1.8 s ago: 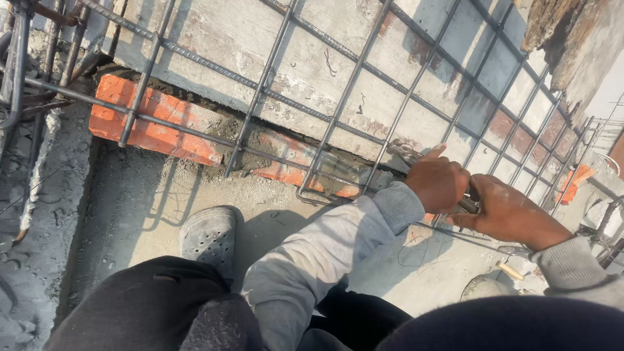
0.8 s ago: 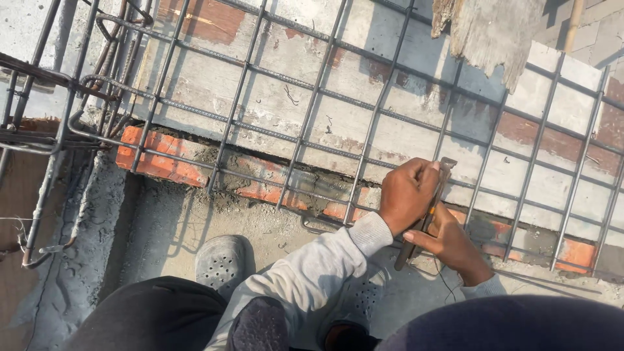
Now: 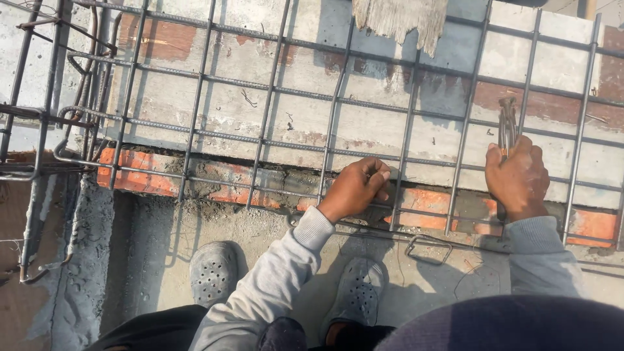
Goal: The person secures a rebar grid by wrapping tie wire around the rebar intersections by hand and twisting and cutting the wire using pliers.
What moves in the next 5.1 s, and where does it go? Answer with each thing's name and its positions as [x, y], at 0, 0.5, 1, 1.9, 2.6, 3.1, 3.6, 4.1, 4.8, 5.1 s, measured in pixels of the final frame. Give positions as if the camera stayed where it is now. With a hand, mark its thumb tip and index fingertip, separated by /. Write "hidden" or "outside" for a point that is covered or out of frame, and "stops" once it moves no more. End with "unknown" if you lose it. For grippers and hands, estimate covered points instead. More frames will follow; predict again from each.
pliers with orange-banded handles: [507, 146] [493, 150] stops
thin tie wire: [388, 183] [401, 174] [409, 180] [506, 168] [502, 171] [516, 165] [478, 155] [427, 156] [417, 168] [412, 157]
left hand: [386, 175]/[386, 177] [393, 178]/[392, 173] [393, 162]/[392, 164] [399, 175]/[385, 181] [391, 175]/[378, 185] [403, 174]/[385, 178] [395, 167]/[386, 164] [391, 188]/[375, 180] [399, 187]/[392, 183] [401, 186]/[392, 181]
right hand: [493, 146]/[520, 144] [441, 174]/[449, 153] [428, 197]/[424, 185] [516, 174]/[518, 167] [520, 177]/[517, 171] [514, 177]/[535, 160] [496, 172]/[495, 164] [440, 175]/[440, 168] [435, 174]/[433, 173] [426, 165]/[423, 163]

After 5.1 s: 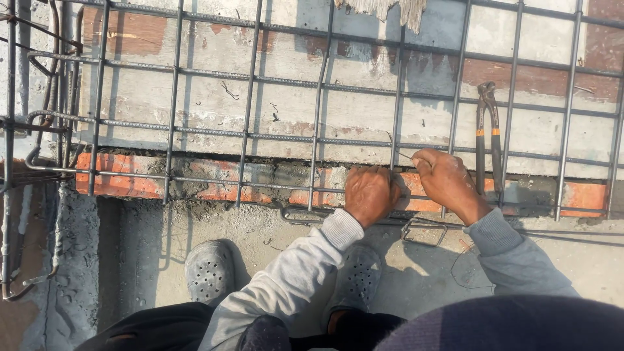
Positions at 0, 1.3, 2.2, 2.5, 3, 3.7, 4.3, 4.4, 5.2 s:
pliers with orange-banded handles: [487, 135] [487, 135] [487, 135] [487, 135] [485, 146] [490, 145] [459, 166] [457, 170] [455, 179]
left hand: [394, 184]/[386, 180] [391, 148]/[387, 148] [394, 160]/[390, 135] [399, 156]/[399, 138] [396, 167]/[396, 154] [396, 167]/[394, 154] [398, 168]/[394, 142] [398, 169]/[392, 144] [411, 175]/[408, 151]
right hand: [418, 161]/[415, 159] [408, 169]/[405, 167] [411, 142]/[413, 139] [414, 165]/[417, 174] [453, 187]/[484, 177] [485, 180]/[500, 176] [501, 195]/[491, 156] [497, 199]/[489, 158] [481, 197]/[494, 190]

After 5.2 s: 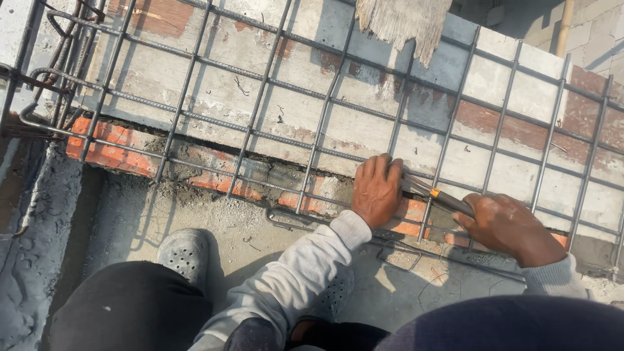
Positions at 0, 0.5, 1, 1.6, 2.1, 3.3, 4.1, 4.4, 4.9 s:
pliers with orange-banded handles: [436, 194] [460, 188] [442, 165] [444, 158] [422, 209] [411, 181] [445, 185] [437, 196] [462, 199]
thin tie wire: hidden hidden hidden hidden hidden hidden [434, 145] [439, 150] [439, 193]
left hand: [396, 183]/[397, 160] [450, 183]/[452, 173] [438, 163]/[439, 151] [440, 149]/[436, 136] [433, 210]/[432, 202] [435, 184]/[434, 178] [427, 138]/[436, 152] [440, 148]/[432, 160] [430, 169]/[434, 174]
right hand: [456, 213]/[469, 209] [462, 215]/[483, 173] [465, 169]/[465, 147] [470, 149]/[471, 145] [421, 230]/[428, 233] [451, 173]/[456, 167] [592, 158]/[618, 146] outside [449, 202]/[454, 205]

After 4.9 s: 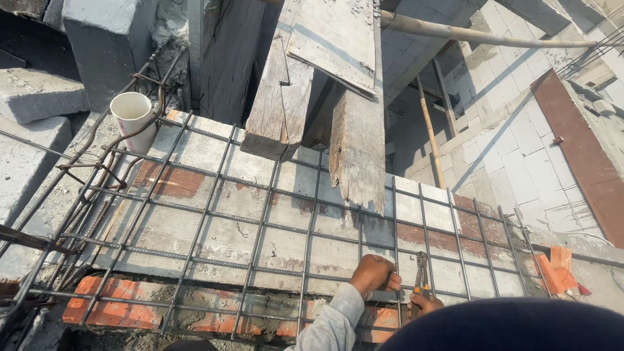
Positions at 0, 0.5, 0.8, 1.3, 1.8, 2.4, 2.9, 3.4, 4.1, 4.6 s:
pliers with orange-banded handles: [421, 285] [408, 288] [408, 292] [422, 282] stops
thin tie wire: [404, 284] [398, 268] [398, 266] [397, 261] [383, 244] [385, 250] [385, 253] [374, 236] stops
left hand: [392, 265]/[395, 269] [395, 265]/[397, 266] [395, 264]/[396, 264] [386, 241]/[387, 241] [319, 228]/[311, 230] [364, 314]/[355, 312] [357, 309]/[349, 315] [360, 310]/[352, 314] [359, 226]/[358, 221] [367, 242]/[368, 231]
right hand: [413, 289]/[417, 291] [398, 299]/[413, 294] [404, 297]/[413, 292] [405, 273]/[404, 265] [395, 251]/[391, 247] [399, 261]/[397, 260] [400, 260]/[396, 260] [383, 246]/[382, 245] [381, 248]/[380, 246] [382, 242]/[382, 241]

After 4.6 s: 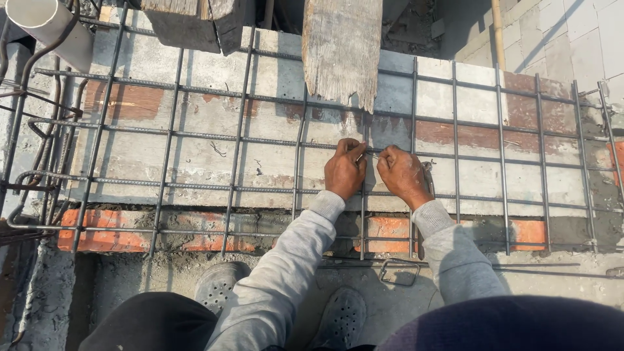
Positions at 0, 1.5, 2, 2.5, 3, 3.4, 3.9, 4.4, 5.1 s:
pliers with orange-banded handles: [429, 185] [427, 208] [432, 204] [419, 158] [413, 157] [415, 155] [413, 155] [417, 166] [425, 165]
thin tie wire: [371, 152] [396, 145] [393, 150] [380, 152] [379, 153] hidden hidden hidden hidden
left hand: [364, 159]/[366, 146] [366, 154]/[363, 149] [365, 157]/[361, 149] [367, 159]/[362, 149] [366, 160]/[363, 150] [398, 160]/[398, 139] [413, 162]/[406, 145] [420, 160]/[411, 155] [417, 161]/[416, 153]
right hand: [381, 159]/[382, 158] [411, 234]/[436, 239] [435, 224]/[454, 226] [437, 170]/[451, 157] [430, 161]/[441, 159] [424, 166]/[432, 155] [403, 185]/[430, 151] [417, 186]/[438, 197] [426, 183]/[459, 181]

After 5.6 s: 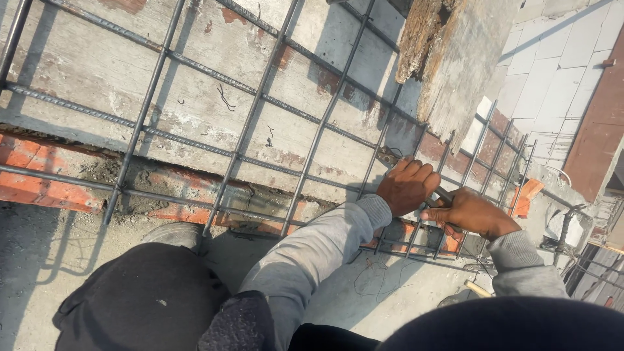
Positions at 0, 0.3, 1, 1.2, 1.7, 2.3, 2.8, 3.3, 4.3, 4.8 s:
pliers with orange-banded handles: [432, 190] [436, 180] [440, 170] [436, 176] [432, 181] [421, 204] [408, 205] [413, 227] [452, 254] [452, 254]
thin tie wire: hidden hidden hidden hidden hidden hidden [400, 162] [408, 189] [419, 195] [405, 167]
left hand: [432, 185]/[430, 182] [426, 185]/[441, 170] [436, 174]/[441, 154] [436, 176]/[438, 163] [423, 180]/[436, 163] [434, 185]/[432, 168] [403, 165]/[392, 165] [410, 186]/[403, 184] [414, 150]/[403, 155] [328, 73]/[322, 63]
right hand: [422, 217]/[445, 225] [458, 193]/[468, 175] [462, 169]/[471, 157] [439, 198]/[455, 198] [430, 204]/[442, 192] [414, 233]/[414, 222] [395, 233]/[420, 220] [425, 222]/[417, 231] [422, 214]/[421, 199] [411, 170]/[411, 165]

